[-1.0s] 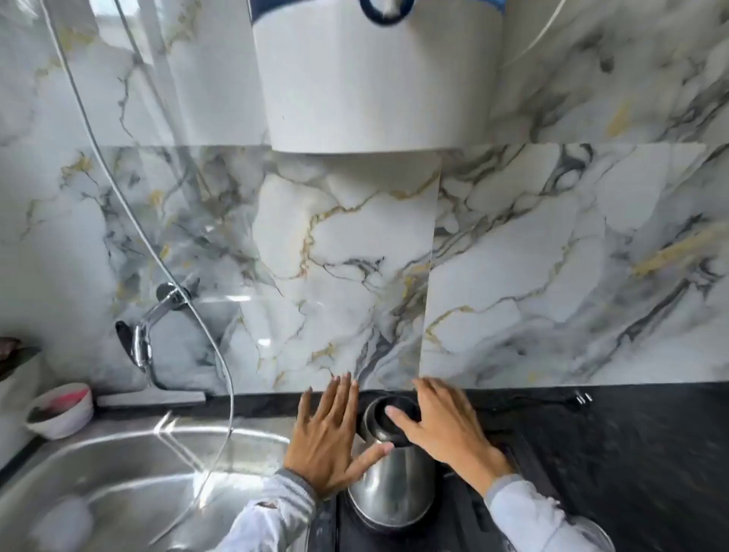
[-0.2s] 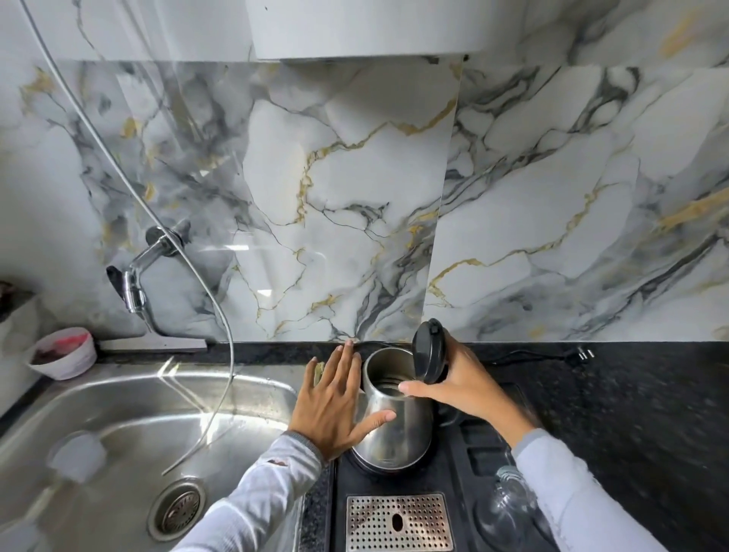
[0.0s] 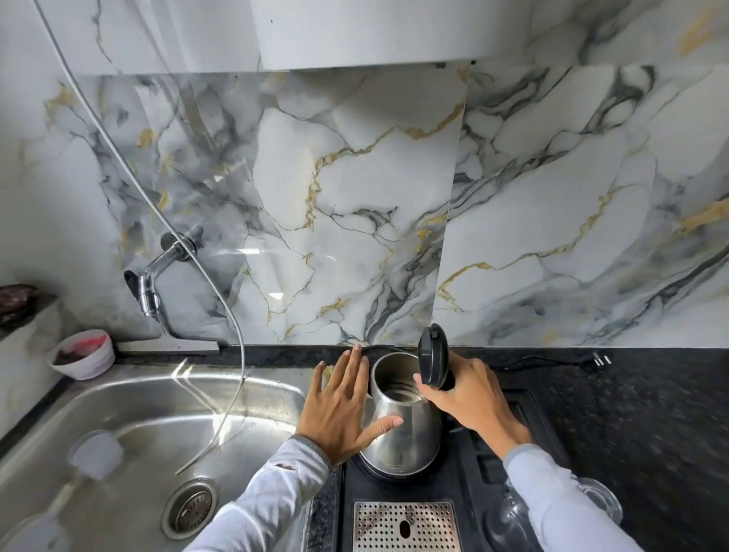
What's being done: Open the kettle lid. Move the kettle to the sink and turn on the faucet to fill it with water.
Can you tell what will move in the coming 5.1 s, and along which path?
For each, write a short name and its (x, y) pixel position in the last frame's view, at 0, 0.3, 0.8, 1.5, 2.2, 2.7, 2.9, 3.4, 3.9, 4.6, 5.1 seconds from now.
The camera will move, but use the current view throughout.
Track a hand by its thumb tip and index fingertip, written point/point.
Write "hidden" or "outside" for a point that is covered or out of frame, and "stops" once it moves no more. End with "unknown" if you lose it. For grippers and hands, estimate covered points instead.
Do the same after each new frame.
stainless steel electric kettle: (402, 421) (400, 419) (283, 393) (152, 390) (156, 375) (151, 372) (150, 373) stops
black kettle lid: (433, 355) (425, 352) (318, 321) (184, 336) (185, 319) (176, 316) stops
left hand: (399, 419)/(361, 360) (393, 418)/(357, 359) (268, 395)/(247, 337) (126, 327)/(131, 316) (155, 302)/(144, 319) (120, 365)/(126, 317) (131, 372)/(129, 328) (134, 375)/(132, 333) (130, 376)/(130, 332) (125, 304)/(139, 287) (160, 295)/(143, 300)
right hand: (415, 381)/(432, 379) (413, 381)/(427, 377) (297, 353)/(323, 349) (159, 361)/(192, 357) (166, 338)/(198, 340) (154, 335)/(191, 337) (154, 337)/(190, 340) stops

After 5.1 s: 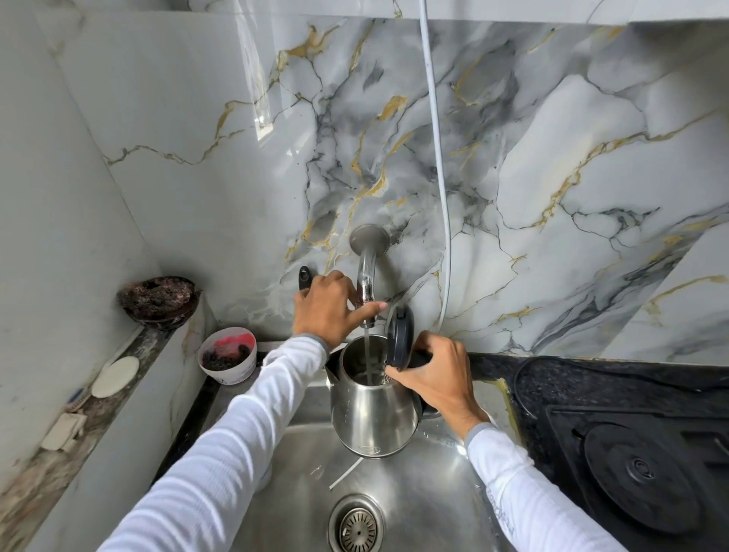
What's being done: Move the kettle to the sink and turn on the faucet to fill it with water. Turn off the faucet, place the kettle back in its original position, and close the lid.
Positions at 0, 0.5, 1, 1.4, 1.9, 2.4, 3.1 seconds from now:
stainless steel electric kettle: (375, 403) (399, 412) (588, 445) (702, 471) stops
black kettle lid: (400, 336) (431, 342) (638, 367) outside outside outside (720, 419)
left hand: (384, 304)/(352, 308) (393, 418)/(355, 346) (599, 461)/(532, 364) (724, 486)/(653, 390) outside/(652, 396) outside/(670, 388) (722, 442)/(686, 387)
right hand: (384, 361)/(413, 363) (415, 370)/(440, 370) (623, 402)/(635, 400) outside outside outside outside/(718, 375)

